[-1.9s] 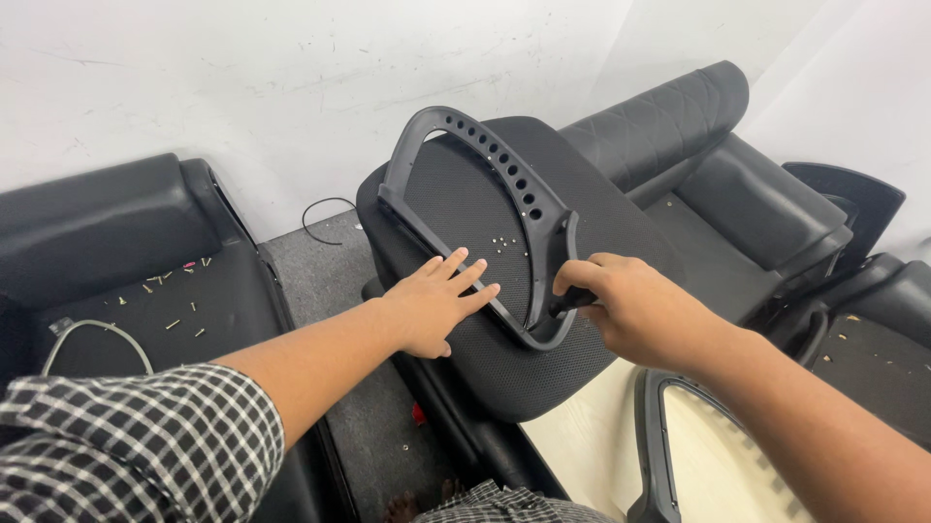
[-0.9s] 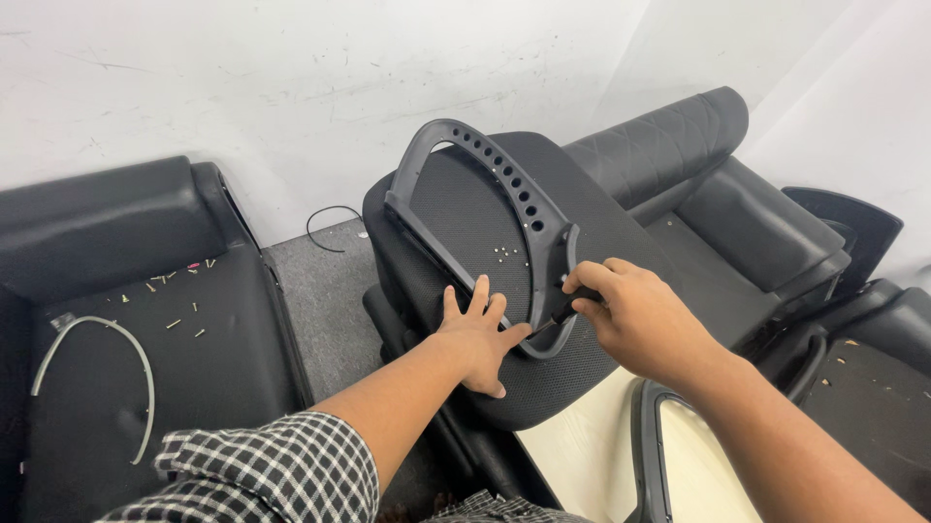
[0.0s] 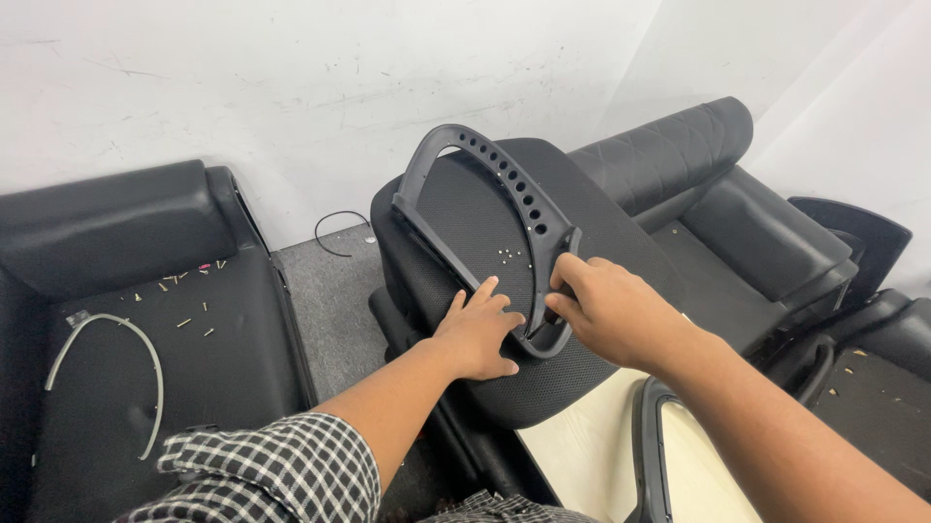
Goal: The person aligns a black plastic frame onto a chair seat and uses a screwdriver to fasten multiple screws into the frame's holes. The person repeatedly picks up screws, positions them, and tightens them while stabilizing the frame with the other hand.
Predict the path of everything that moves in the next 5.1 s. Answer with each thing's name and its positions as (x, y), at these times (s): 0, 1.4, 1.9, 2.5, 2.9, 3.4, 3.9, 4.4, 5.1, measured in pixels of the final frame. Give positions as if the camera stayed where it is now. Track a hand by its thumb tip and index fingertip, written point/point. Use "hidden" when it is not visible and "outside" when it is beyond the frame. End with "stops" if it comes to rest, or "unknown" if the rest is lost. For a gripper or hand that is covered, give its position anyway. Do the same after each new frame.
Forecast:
black-handled screwdriver: (556, 309) (560, 305) (540, 323) (551, 319) (560, 315) (558, 315) (558, 320) (558, 309) (556, 321)
black plastic frame with holes: (489, 240) (487, 242) (487, 245) (488, 249) (487, 245) (493, 255) (500, 257) (490, 250) (492, 251)
left hand: (515, 373)/(522, 319) (509, 395)/(510, 321) (509, 423)/(512, 340) (497, 428)/(517, 341) (503, 412)/(514, 331) (520, 417)/(518, 341) (599, 369)/(570, 313) (593, 345)/(567, 328) (587, 359)/(573, 317)
right hand: (553, 301)/(565, 296) (551, 324)/(559, 314) (536, 312)/(555, 300) (537, 281)/(560, 279) (557, 287)/(592, 304) (556, 301)/(575, 295) (553, 300)/(560, 287) (562, 324)/(559, 294) (552, 308)/(566, 300)

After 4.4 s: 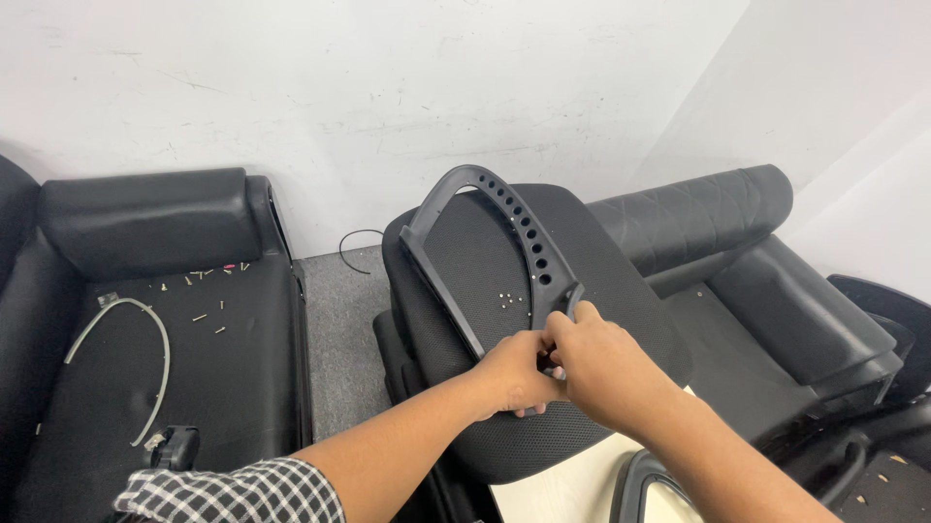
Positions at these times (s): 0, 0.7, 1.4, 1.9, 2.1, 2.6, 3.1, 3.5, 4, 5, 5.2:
black-handled screwdriver: (550, 356) (546, 368) (542, 357) (539, 347) (534, 348) (530, 359) (527, 368) (525, 370) (531, 376) (543, 371) (539, 370)
left hand: (581, 399)/(560, 377) (572, 414)/(568, 366) (546, 393)/(545, 385) (546, 396)/(551, 365) (558, 397)/(545, 356) (535, 404)/(530, 353) (488, 456)/(509, 392) (492, 472)/(507, 406) (510, 513)/(522, 403) (507, 498)/(527, 392) (513, 493)/(528, 392)
right hand: (552, 372)/(554, 341) (544, 354)/(560, 348) (518, 332)/(540, 332) (525, 356)/(536, 320) (528, 355)/(532, 319) (523, 333)/(538, 334) (527, 373)/(532, 348) (526, 359)/(539, 356) (522, 363)/(551, 375) (554, 363)/(551, 361) (544, 369)/(551, 348)

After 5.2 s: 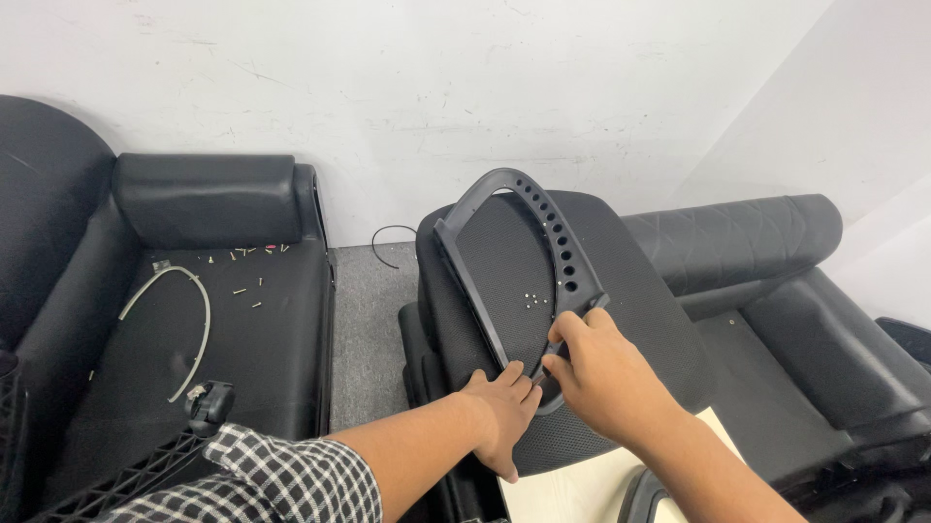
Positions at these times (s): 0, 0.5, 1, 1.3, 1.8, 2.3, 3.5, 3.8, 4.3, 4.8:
black-handled screwdriver: (550, 363) (556, 368) (553, 362) (551, 373) (546, 366) (554, 355) (561, 340) (563, 342) (560, 361) (549, 361)
left hand: (512, 484)/(536, 390) (512, 483)/(535, 390) (506, 480)/(531, 391) (504, 478)/(522, 400) (510, 479)/(519, 406) (520, 473)/(530, 394) (569, 368)/(563, 360) (576, 369)/(564, 370) (548, 436)/(535, 377) (548, 402)/(549, 376)
right hand: (555, 363)/(563, 344) (552, 337)/(581, 342) (561, 359)/(556, 350) (552, 352)/(574, 361) (539, 342)/(569, 355) (552, 343)/(557, 336) (538, 340)/(550, 328) (571, 342)/(563, 318) (563, 343)/(568, 339) (547, 339)/(583, 356)

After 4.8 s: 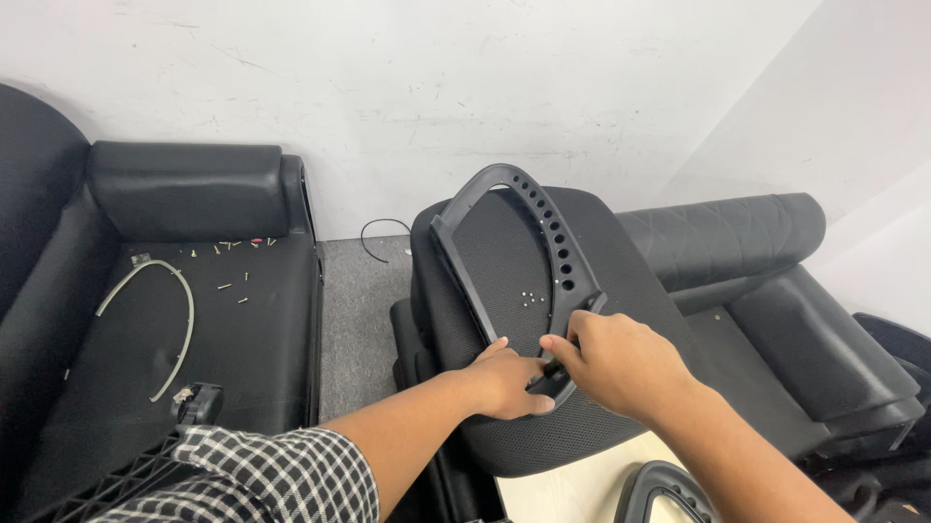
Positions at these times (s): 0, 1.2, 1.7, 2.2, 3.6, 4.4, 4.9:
black-handled screwdriver: (551, 363) (558, 355) (556, 381) (562, 367) (576, 378) (573, 377) (566, 372)
black plastic frame with holes: (518, 286) (514, 281) (510, 283) (505, 278) (499, 271) stops
left hand: (548, 403)/(548, 376) (528, 387)/(526, 392) (484, 418)/(508, 374) (496, 418)/(502, 377) (502, 335)/(486, 350) (505, 324)/(487, 370) (501, 321)/(505, 387)
right hand: (550, 341)/(586, 359) (559, 356)/(557, 338) (568, 355)/(589, 380) (568, 379)/(574, 361) (570, 391)/(593, 366) (567, 394)/(585, 365) (561, 388)/(577, 361)

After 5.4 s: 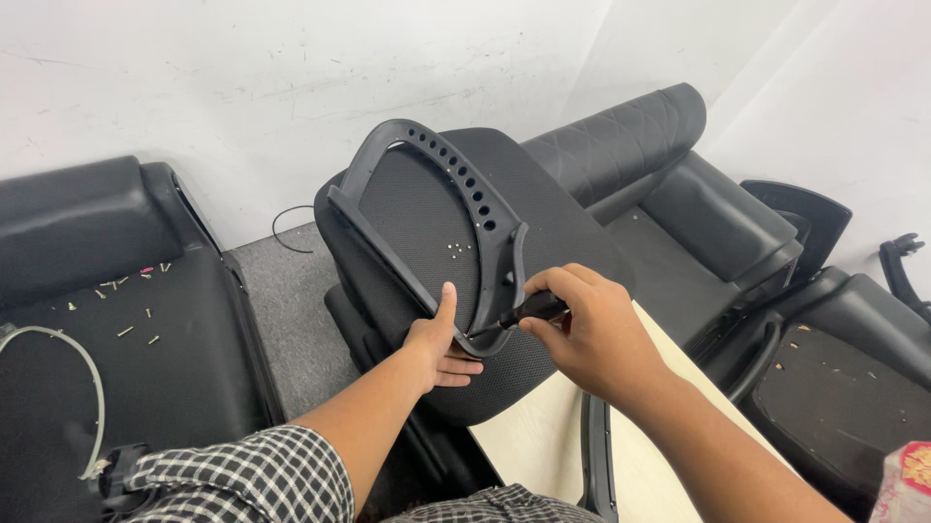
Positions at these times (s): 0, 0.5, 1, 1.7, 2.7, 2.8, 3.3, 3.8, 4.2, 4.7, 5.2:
black-handled screwdriver: (524, 311) (522, 311) (502, 310) (508, 309) (511, 304) (509, 306) (502, 309) (499, 313) (483, 324) (499, 310) (484, 318)
left hand: (448, 283)/(471, 343) (451, 283)/(470, 343) (453, 286)/(470, 342) (455, 293)/(466, 342) (470, 299)/(476, 348) (465, 302)/(468, 345) (464, 307)/(470, 347) (468, 312)/(472, 353) (468, 313)/(472, 354) (461, 315)/(465, 354) (460, 308)/(466, 355)
right hand: (522, 327)/(527, 297) (518, 326)/(526, 297) (500, 318)/(498, 302) (511, 318)/(512, 293) (518, 319)/(512, 299) (526, 311)/(508, 298) (515, 304)/(514, 301) (498, 289)/(515, 301) (470, 306)/(492, 313) (522, 315)/(503, 297) (477, 300)/(519, 311)

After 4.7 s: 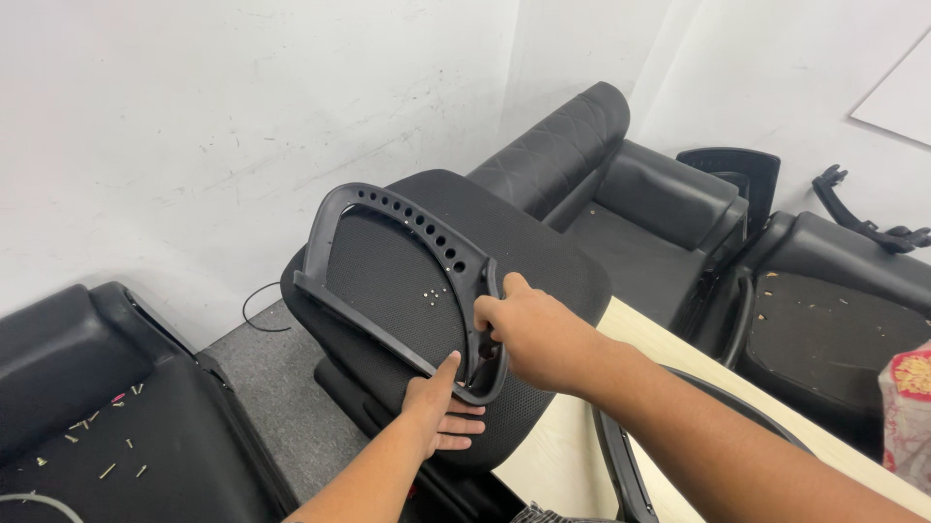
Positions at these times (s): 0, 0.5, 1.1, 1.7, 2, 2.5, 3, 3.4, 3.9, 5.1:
black-handled screwdriver: (489, 346) (475, 359) (467, 360) (485, 329) (477, 340) (492, 332) (495, 332) (531, 322) (547, 335) (554, 334)
left hand: (454, 354)/(469, 391) (451, 348)/(470, 391) (447, 351)/(460, 389) (452, 351)/(467, 395) (451, 351)/(470, 387) (454, 349)/(470, 392) (454, 347)/(471, 393) (462, 372)/(440, 411) (471, 375)/(472, 377) (467, 388)/(461, 372)
right hand: (512, 345)/(488, 331) (464, 343)/(508, 342) (463, 348)/(489, 341) (465, 330)/(485, 311) (474, 346)/(462, 319) (495, 327)/(489, 290) (503, 327)/(492, 298) (544, 311)/(541, 281) (576, 325)/(576, 302) (583, 326)/(581, 305)

